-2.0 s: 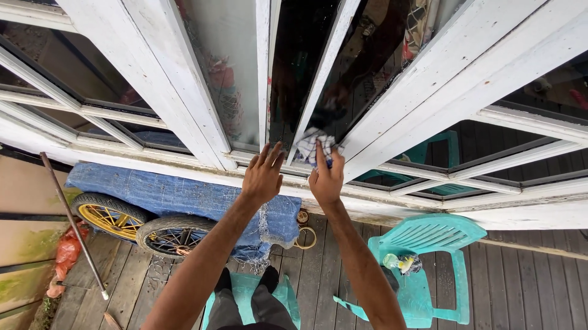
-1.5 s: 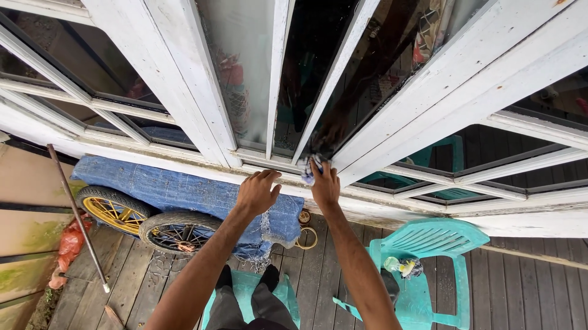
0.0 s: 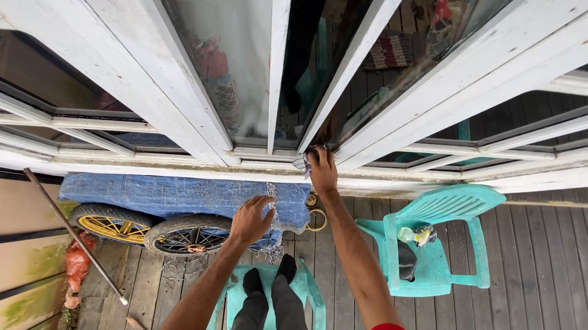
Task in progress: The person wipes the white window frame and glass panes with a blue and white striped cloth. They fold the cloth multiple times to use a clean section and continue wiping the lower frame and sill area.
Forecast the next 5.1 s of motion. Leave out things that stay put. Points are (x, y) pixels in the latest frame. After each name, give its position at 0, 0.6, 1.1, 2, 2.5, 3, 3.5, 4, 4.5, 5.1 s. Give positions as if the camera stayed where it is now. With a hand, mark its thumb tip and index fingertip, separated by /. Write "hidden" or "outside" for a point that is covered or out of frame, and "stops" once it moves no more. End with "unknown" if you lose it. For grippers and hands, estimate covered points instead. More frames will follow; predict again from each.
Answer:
blue and white striped cloth: (309, 159) (313, 153) (316, 149) (318, 152) (318, 156) (326, 138) (328, 152) (319, 157) (315, 152) (321, 164)
left hand: (272, 211)/(274, 200) (276, 179)/(276, 163) (305, 164)/(299, 148) (303, 176)/(298, 159) (302, 173)/(297, 155) (301, 173)/(297, 155) (300, 176)/(297, 155) (301, 176)/(297, 154) (296, 171)/(297, 152) (293, 169)/(295, 151)
right hand: (311, 156)/(310, 156) (311, 161)/(306, 149) (315, 148)/(312, 139) (318, 154)/(310, 152) (315, 155)/(312, 153) (321, 136)/(322, 138) (334, 150)/(321, 146) (318, 157)/(308, 151) (317, 157)/(318, 148) (325, 157)/(321, 150)

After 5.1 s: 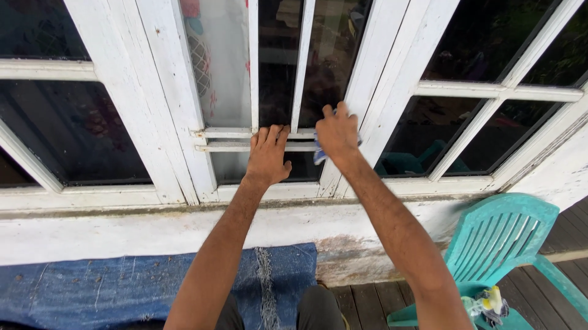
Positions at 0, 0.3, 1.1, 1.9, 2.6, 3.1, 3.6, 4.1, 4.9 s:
blue and white striped cloth: (325, 147) (302, 140) (300, 138) (279, 81) (271, 77) (267, 88) (266, 101) (270, 78) (272, 113)
left hand: (288, 162)/(288, 127) (284, 166)/(287, 126) (288, 165)/(289, 126) (292, 168)/(292, 133) (257, 138)/(252, 114) (256, 139)/(249, 114) (252, 142)/(245, 117) (268, 123)/(266, 90) (253, 142)/(243, 111)
right hand: (328, 131)/(321, 125) (316, 144)/(303, 125) (307, 139)/(300, 117) (287, 86)/(280, 58) (289, 62)/(286, 50) (285, 64)/(283, 59) (281, 91)/(275, 78) (287, 65)/(287, 66) (288, 105)/(287, 87)

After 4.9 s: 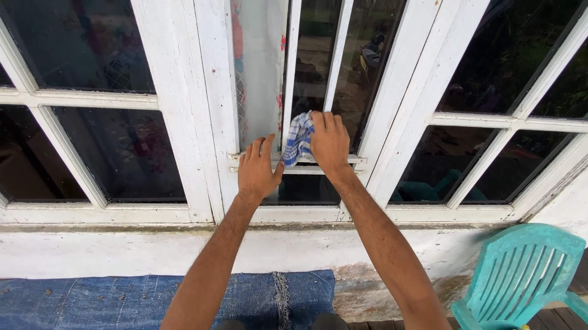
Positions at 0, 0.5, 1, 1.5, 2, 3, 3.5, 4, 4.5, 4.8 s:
blue and white striped cloth: (300, 138) (296, 166) (288, 165) (300, 161) (309, 139) (269, 147) (246, 162) (255, 166) (251, 163) (268, 203)
left hand: (281, 164)/(274, 136) (280, 182)/(280, 153) (278, 186)/(280, 155) (275, 185)/(278, 155) (274, 186)/(272, 155) (245, 177)/(241, 157) (246, 184)/(233, 154) (245, 196)/(237, 157) (248, 198)/(235, 158) (275, 227)/(257, 191)
right hand: (314, 131)/(314, 116) (301, 159)/(294, 152) (305, 168)/(292, 150) (306, 164)/(299, 154) (304, 153)/(300, 146) (264, 158)/(259, 150) (252, 160)/(242, 150) (255, 161)/(255, 150) (269, 167)/(259, 152) (274, 201)/(274, 185)

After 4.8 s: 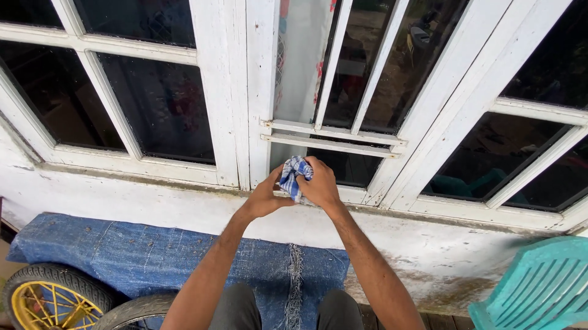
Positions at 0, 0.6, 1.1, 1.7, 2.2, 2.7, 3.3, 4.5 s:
blue and white striped cloth: (295, 177) (309, 195) (307, 220) (336, 247) (327, 237) (328, 230) (318, 232) (305, 227)
left hand: (299, 202)/(285, 163) (308, 197)/(302, 184) (303, 204)/(305, 216) (338, 249)/(335, 223) (325, 233)/(310, 228) (305, 237)/(300, 227) (289, 224)/(285, 214) (275, 209)/(275, 201)
right hand: (301, 175)/(303, 159) (325, 190)/(334, 189) (324, 244)/(329, 210) (328, 218)/(328, 211) (338, 230)/(339, 201) (355, 218)/(352, 211) (350, 220)/(362, 204) (353, 228)/(352, 226)

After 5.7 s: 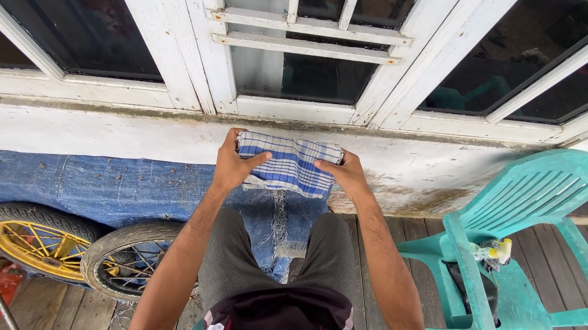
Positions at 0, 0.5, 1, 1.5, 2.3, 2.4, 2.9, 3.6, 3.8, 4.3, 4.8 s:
blue and white striped cloth: (288, 164) (290, 179) (300, 177) (296, 174) (297, 172) (298, 173) (316, 178) (319, 181) (313, 185) (303, 180) (291, 167)
left hand: (266, 154)/(249, 141) (284, 168)/(284, 157) (288, 171)/(276, 142) (276, 146)/(264, 138) (274, 153)/(272, 143) (276, 152)/(274, 144) (297, 153)/(295, 148) (307, 155)/(294, 150) (303, 155)/(298, 157) (283, 151)/(268, 144) (285, 178)/(286, 154)
right hand: (316, 163)/(322, 154) (313, 176)/(321, 141) (309, 155)/(301, 145) (303, 162)/(301, 154) (310, 164)/(306, 151) (311, 165)/(307, 152) (328, 169)/(324, 158) (328, 173)/(324, 163) (323, 178)/(317, 169) (317, 159)/(312, 162) (306, 150)/(314, 132)

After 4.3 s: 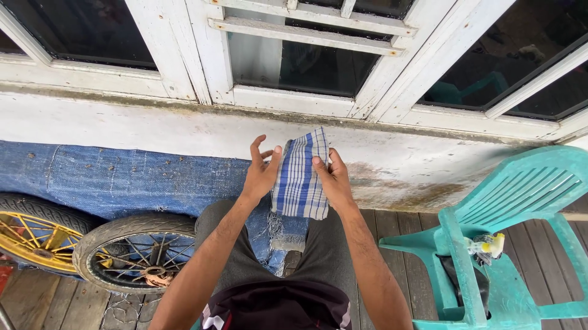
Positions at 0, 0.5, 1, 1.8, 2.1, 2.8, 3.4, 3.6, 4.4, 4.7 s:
blue and white striped cloth: (301, 174) (289, 161) (278, 162) (282, 75) (247, 60) (252, 58) (330, 102) (332, 94) (239, 91) (244, 113)
left hand: (281, 145)/(265, 137) (282, 172)/(284, 147) (269, 165)/(267, 155) (220, 77)/(200, 38) (209, 61)/(208, 24) (216, 86)/(212, 43) (215, 132)/(213, 92) (221, 138)/(218, 102) (206, 115)/(204, 86) (199, 105)/(207, 74)
right hand: (315, 153)/(311, 156) (305, 143)/(313, 125) (294, 166)/(292, 153) (276, 75)/(302, 65) (233, 84)/(236, 42) (256, 73)/(233, 39) (335, 116)/(326, 94) (333, 106)/(339, 87) (248, 101)/(221, 81) (248, 119)/(233, 102)

